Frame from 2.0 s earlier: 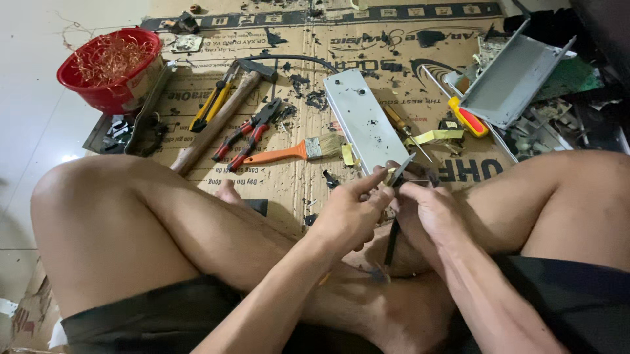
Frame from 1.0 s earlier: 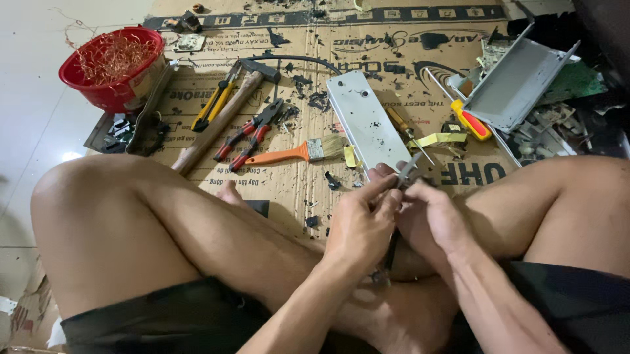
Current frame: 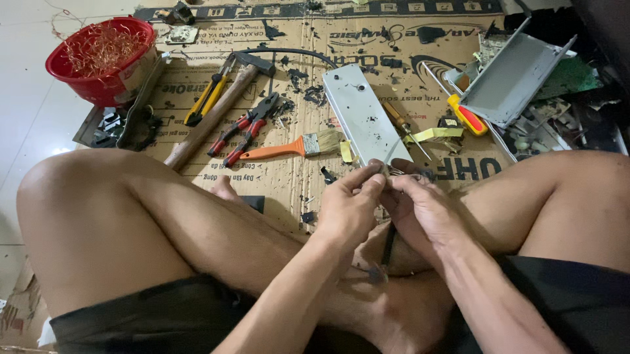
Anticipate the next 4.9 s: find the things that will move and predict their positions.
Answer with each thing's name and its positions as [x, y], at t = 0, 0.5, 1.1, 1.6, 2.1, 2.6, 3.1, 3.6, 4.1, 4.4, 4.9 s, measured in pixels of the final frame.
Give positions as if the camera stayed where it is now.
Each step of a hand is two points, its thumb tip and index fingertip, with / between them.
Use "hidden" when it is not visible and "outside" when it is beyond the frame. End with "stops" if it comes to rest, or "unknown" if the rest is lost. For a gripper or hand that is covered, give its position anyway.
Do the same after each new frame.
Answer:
yellow-handled knife: [368, 195] [345, 177] [310, 170] [331, 164] [333, 171] [351, 191] [361, 193] [363, 196] [359, 196] [362, 192] [355, 187]
small transformer with yellow tape: [390, 178] [384, 175] [385, 173] [383, 166] [397, 165] [394, 167] [394, 171] [394, 170] [392, 170] [390, 171] [387, 169]
left hand: [382, 177]/[381, 166] [382, 174]/[375, 175] [342, 168]/[345, 173] [352, 165]/[358, 171] [348, 166]/[363, 172] [375, 167]/[368, 174] [380, 178]/[385, 159] [386, 178]/[385, 159] [383, 172]/[385, 155] [387, 177]/[386, 161] [379, 174]/[381, 163]
right hand: [378, 174]/[375, 165] [384, 181]/[384, 159] [397, 176]/[392, 164] [392, 173]/[384, 164] [410, 162]/[390, 166] [405, 163]/[381, 165] [403, 165]/[387, 162] [397, 158]/[383, 154] [402, 161]/[388, 161] [392, 156]/[381, 155] [388, 166]/[370, 165]

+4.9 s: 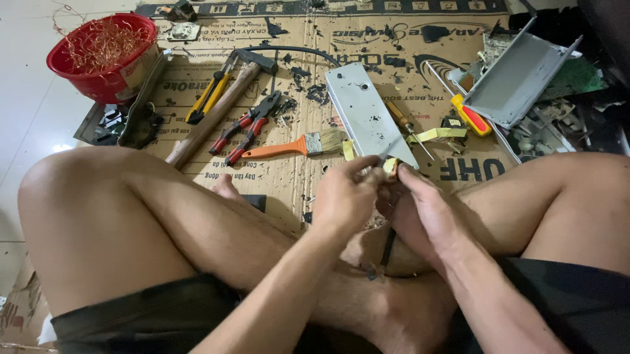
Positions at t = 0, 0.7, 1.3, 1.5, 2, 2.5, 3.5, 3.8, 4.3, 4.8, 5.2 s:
yellow-handled knife: [359, 187] [368, 191] [367, 194] [368, 192] [368, 190] [363, 183] [367, 193] [371, 189] [309, 151] [357, 178] [352, 227]
small transformer with yellow tape: [392, 169] [397, 168] [398, 169] [396, 169] [394, 171] [391, 169] [398, 170] [399, 172] [399, 171] [399, 174] [408, 168]
left hand: [384, 174]/[386, 163] [390, 173]/[390, 155] [394, 177]/[396, 155] [394, 174]/[393, 156] [387, 175]/[392, 158] [387, 175]/[390, 160] [388, 169]/[394, 159] [391, 174]/[400, 162] [350, 126]/[348, 126] [390, 148]/[381, 166] [381, 189]/[381, 212]
right hand: [393, 166]/[375, 165] [393, 159]/[386, 154] [398, 159]/[390, 158] [399, 160]/[393, 162] [397, 162]/[385, 160] [407, 171]/[388, 169] [388, 170]/[380, 169] [398, 172]/[386, 171] [404, 169]/[391, 163] [408, 170]/[403, 163] [429, 166]/[412, 163]

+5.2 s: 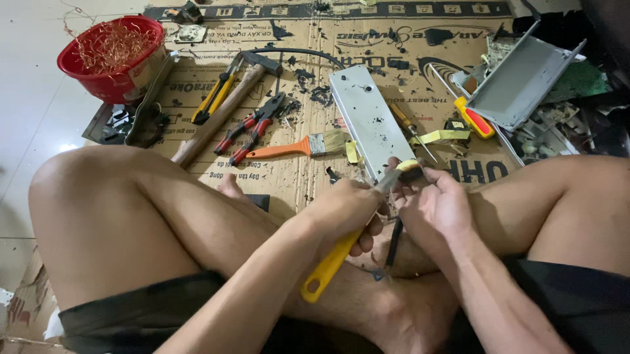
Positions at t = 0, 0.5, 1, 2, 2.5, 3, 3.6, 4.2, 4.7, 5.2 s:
yellow-handled knife: [354, 228] [368, 236] [376, 246] [356, 242] [342, 232] [360, 251] [373, 254] [356, 251] [363, 246] [340, 240]
small transformer with yellow tape: [409, 170] [408, 177] [411, 182] [404, 180] [400, 181] [408, 181] [404, 182] [398, 183] [406, 179] [377, 185]
left hand: [383, 190]/[383, 213] [394, 197]/[401, 222] [404, 204]/[402, 227] [396, 181]/[398, 209] [382, 183]/[383, 204] [390, 193]/[396, 211] [390, 193]/[395, 204] [389, 185]/[393, 210] [391, 182]/[399, 203] [366, 180]/[363, 198]
right hand: [430, 168]/[414, 165] [421, 168]/[410, 163] [424, 179]/[415, 170] [424, 154]/[403, 185] [418, 158]/[409, 171] [416, 165]/[392, 184] [422, 168]/[398, 188] [408, 165]/[394, 183] [419, 165]/[387, 183] [381, 160]/[374, 201]

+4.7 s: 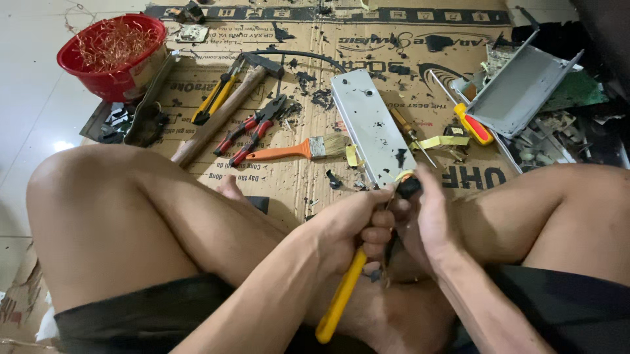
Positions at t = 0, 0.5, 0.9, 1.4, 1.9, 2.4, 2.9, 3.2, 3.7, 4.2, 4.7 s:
yellow-handled knife: [364, 251] [340, 244] [318, 239] [291, 202] [349, 188] [354, 204] [356, 204] [357, 204] [353, 187] [361, 231] [368, 251]
small transformer with yellow tape: [407, 184] [378, 189] [367, 188] [371, 198] [414, 179] [417, 183] [421, 183] [422, 185] [416, 184] [415, 182] [408, 187]
left hand: [393, 187]/[401, 208] [368, 184]/[364, 202] [355, 195]/[355, 207] [314, 150]/[319, 170] [394, 173]/[399, 166] [408, 186]/[415, 178] [404, 183]/[413, 174] [405, 186]/[416, 175] [398, 160]/[403, 157] [399, 180]/[393, 191] [400, 201]/[405, 221]
right hand: [420, 170]/[388, 188] [382, 165]/[374, 205] [368, 173]/[366, 202] [368, 188]/[359, 195] [430, 160]/[405, 184] [429, 165]/[402, 168] [432, 165]/[406, 169] [430, 171]/[416, 178] [432, 169]/[415, 184] [423, 180]/[411, 180] [422, 179]/[395, 180]

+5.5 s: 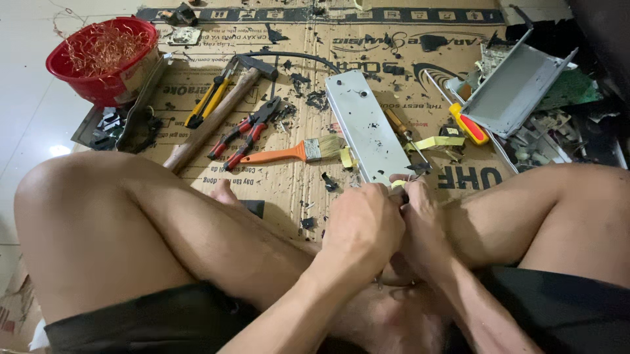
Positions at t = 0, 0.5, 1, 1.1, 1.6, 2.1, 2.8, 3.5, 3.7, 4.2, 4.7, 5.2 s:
yellow-handled knife: [362, 236] [362, 233] [326, 215] [322, 211] [337, 200] [310, 201] [315, 206] [286, 215] [286, 213] [318, 235] stops
small transformer with yellow tape: [399, 191] [401, 193] [389, 197] [387, 197] [389, 188] [373, 191] [370, 195] [370, 197] [373, 191] [359, 196] stops
left hand: [385, 210]/[378, 216] [395, 194]/[394, 221] [373, 193]/[356, 207] [367, 198]/[354, 212] [373, 184]/[364, 208] [355, 185]/[344, 199] [354, 199]/[349, 219] [345, 189]/[336, 205] [349, 183]/[342, 204] [358, 190]/[351, 187] [369, 187]/[355, 191] [371, 183]/[358, 191]
right hand: [397, 200]/[394, 183] [390, 214]/[398, 195] [391, 204]/[388, 194] [391, 198]/[385, 192] [375, 192]/[368, 186] [361, 192]/[371, 198] [357, 198]/[368, 201] [369, 206]/[372, 202] [356, 198]/[362, 190] [365, 203]/[376, 187] [363, 201]/[359, 197] [359, 197]/[360, 199]

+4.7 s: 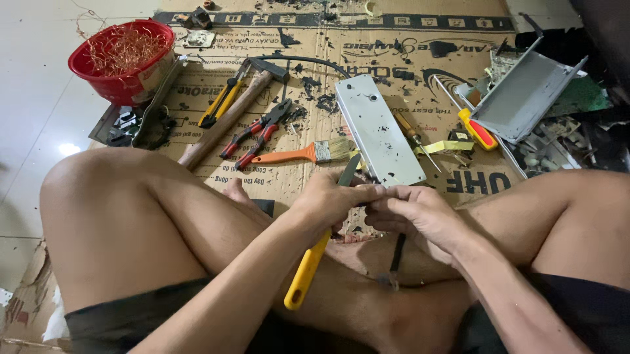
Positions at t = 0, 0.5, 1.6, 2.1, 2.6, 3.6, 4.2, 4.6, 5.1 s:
yellow-handled knife: [325, 233] [324, 234] [323, 242] [324, 242] [325, 239] [332, 238] [342, 239] [343, 244] [359, 253]
small transformer with yellow tape: [372, 198] [369, 199] [363, 205] [363, 203] [370, 209] [373, 197] [377, 188] [391, 181] [399, 183]
left hand: [380, 189]/[366, 192] [382, 185]/[368, 193] [370, 187]/[358, 203] [367, 184]/[358, 203] [377, 194]/[371, 208] [367, 188]/[370, 191] [370, 178]/[370, 183] [387, 179]/[373, 200] [385, 195]/[393, 223]
right hand: [373, 203]/[369, 199] [370, 199]/[370, 201] [376, 207]/[375, 216] [376, 203]/[372, 207] [384, 202]/[378, 207] [387, 192]/[384, 193] [389, 194]/[389, 176] [384, 179]/[377, 170] [403, 189]/[395, 176]

